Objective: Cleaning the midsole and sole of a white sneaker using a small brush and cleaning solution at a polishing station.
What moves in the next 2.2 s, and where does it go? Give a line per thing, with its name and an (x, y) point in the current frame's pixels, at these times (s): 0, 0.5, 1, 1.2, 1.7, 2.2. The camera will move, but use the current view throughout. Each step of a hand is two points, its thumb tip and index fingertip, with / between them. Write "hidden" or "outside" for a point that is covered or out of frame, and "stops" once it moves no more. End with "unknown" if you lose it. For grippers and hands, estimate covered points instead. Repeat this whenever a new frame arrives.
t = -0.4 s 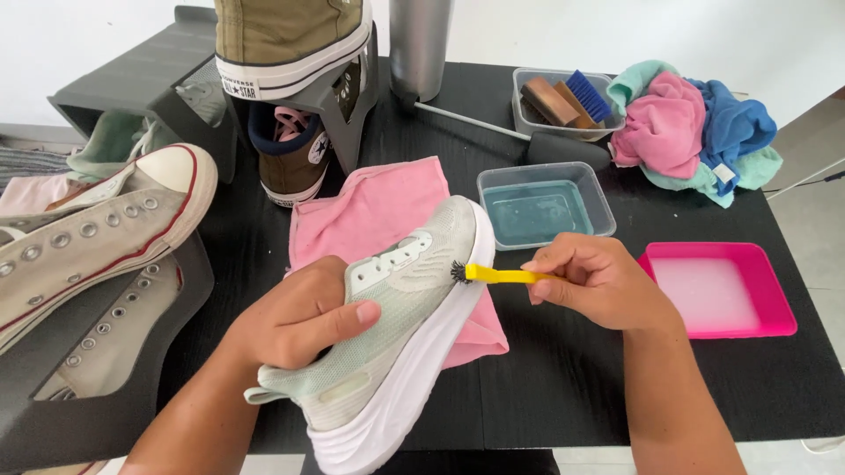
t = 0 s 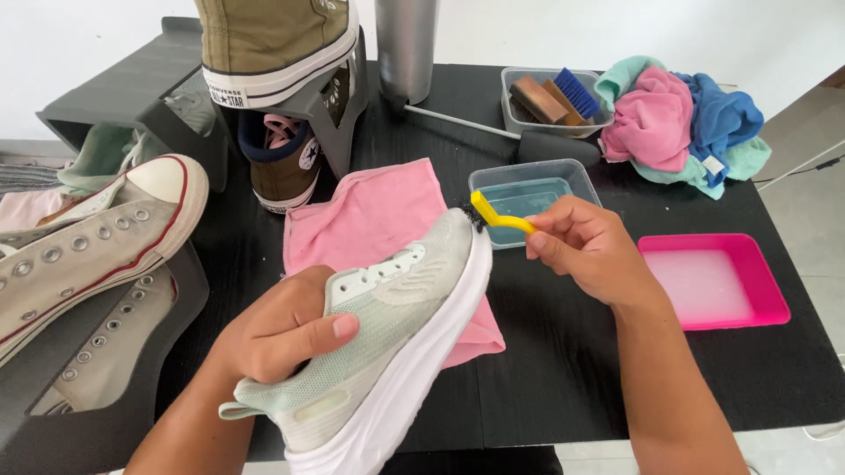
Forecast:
white and mint sneaker: (383, 338) (383, 341) (382, 343) (382, 339) (377, 333) (382, 307)
small yellow brush: (504, 220) (499, 211) (496, 209) (493, 213) (491, 224) (458, 265)
left hand: (360, 314)/(297, 354) (360, 317)/(299, 353) (354, 331)/(300, 341) (358, 311)/(297, 351) (359, 297)/(301, 341) (358, 261)/(320, 321)
right hand: (533, 237)/(530, 227) (527, 230)/(523, 219) (519, 232)/(522, 225) (521, 232)/(518, 222) (522, 241)/(518, 227) (495, 283)/(490, 266)

